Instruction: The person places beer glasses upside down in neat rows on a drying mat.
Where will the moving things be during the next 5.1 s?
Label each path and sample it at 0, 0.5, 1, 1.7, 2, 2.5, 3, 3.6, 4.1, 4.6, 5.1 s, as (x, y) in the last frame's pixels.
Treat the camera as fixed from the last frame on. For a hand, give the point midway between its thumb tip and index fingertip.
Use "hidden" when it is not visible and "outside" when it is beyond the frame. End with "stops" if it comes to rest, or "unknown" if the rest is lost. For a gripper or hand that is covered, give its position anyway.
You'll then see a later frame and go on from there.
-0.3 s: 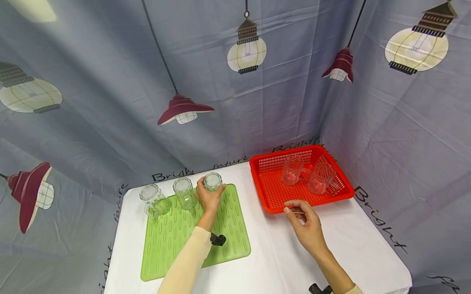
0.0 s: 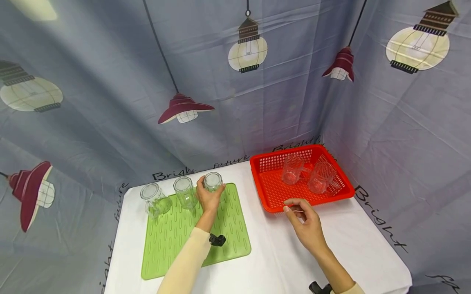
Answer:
clear glass beer mug: (322, 177) (322, 177) (322, 177) (322, 177) (322, 177) (322, 177) (322, 177) (319, 175) (318, 176) (318, 176) (309, 176)
left hand: (221, 181) (218, 177) (215, 181) (207, 195) (207, 196) (208, 198) (207, 199) (206, 199) (208, 200) (209, 201) (210, 203)
right hand: (292, 207) (290, 207) (291, 204) (314, 183) (327, 177) (337, 176) (331, 175) (328, 175) (331, 174) (333, 171) (327, 172)

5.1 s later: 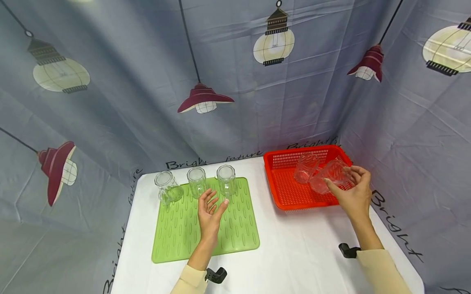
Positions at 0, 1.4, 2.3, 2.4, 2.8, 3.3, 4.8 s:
clear glass beer mug: (330, 176) (292, 180) (259, 191) (257, 192) (254, 194) (252, 196) (247, 197)
left hand: (224, 196) (240, 201) (255, 208) (255, 208) (255, 208) (252, 205) (242, 204)
right hand: (346, 174) (306, 176) (274, 185) (273, 187) (269, 188) stops

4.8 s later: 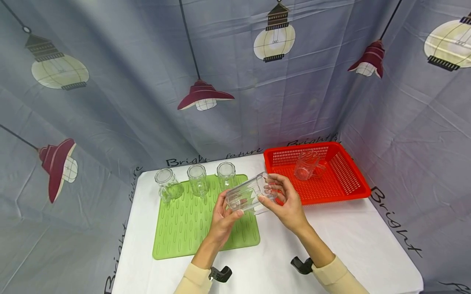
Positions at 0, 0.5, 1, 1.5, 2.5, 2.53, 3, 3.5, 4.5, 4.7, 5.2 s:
clear glass beer mug: (248, 194) (246, 192) (244, 195) (233, 199) (189, 200) (188, 200) (182, 204) (175, 207) (174, 207) (178, 208) (178, 209)
left hand: (243, 201) (238, 199) (232, 198) (222, 199) (184, 201) (184, 201) (180, 201) (177, 202) (176, 201) (180, 203) (182, 203)
right hand: (271, 188) (271, 189) (268, 196) (277, 194) (294, 196) (294, 196) (299, 195) stops

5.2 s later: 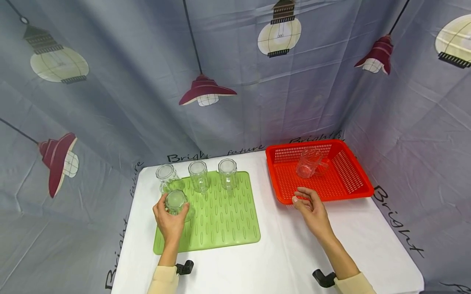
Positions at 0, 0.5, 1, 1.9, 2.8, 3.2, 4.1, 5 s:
left hand: (183, 199) (183, 200) (183, 199) (187, 198) (190, 204) (192, 206) (207, 207) (206, 210)
right hand: (302, 194) (304, 194) (307, 191) (322, 173) (327, 165) (330, 163) (323, 159) (318, 157)

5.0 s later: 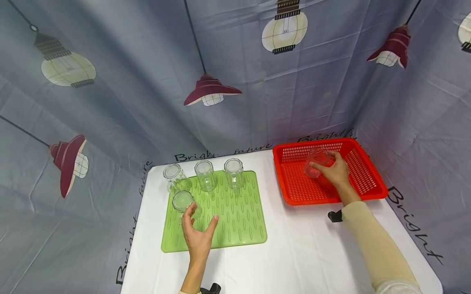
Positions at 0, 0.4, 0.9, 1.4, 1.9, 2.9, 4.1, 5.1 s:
clear glass beer mug: (318, 163) (317, 165) (315, 167) (311, 168) (304, 171) (286, 182) (264, 191) (260, 192)
left hand: (211, 210) (212, 211) (213, 211) (215, 212) (218, 211) (227, 211) (260, 206) (264, 203)
right hand: (327, 157) (326, 159) (327, 162) (321, 164) (314, 170) (298, 179) (278, 188) (281, 188)

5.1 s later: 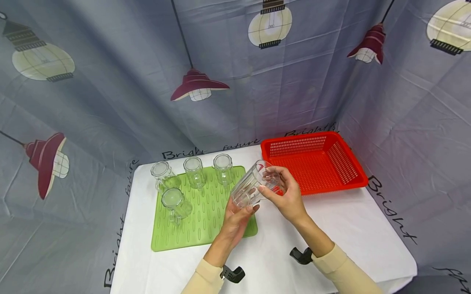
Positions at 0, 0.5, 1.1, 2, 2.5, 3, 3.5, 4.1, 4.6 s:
clear glass beer mug: (250, 185) (244, 186) (237, 187) (217, 192) (215, 194) (214, 195) (212, 198) (213, 197) (215, 195)
left hand: (254, 196) (242, 196) (232, 197) (216, 196) (214, 196) (215, 196) (216, 196) (218, 194) (219, 193)
right hand: (270, 180) (273, 178) (282, 178) (288, 180) (291, 182) (293, 183) stops

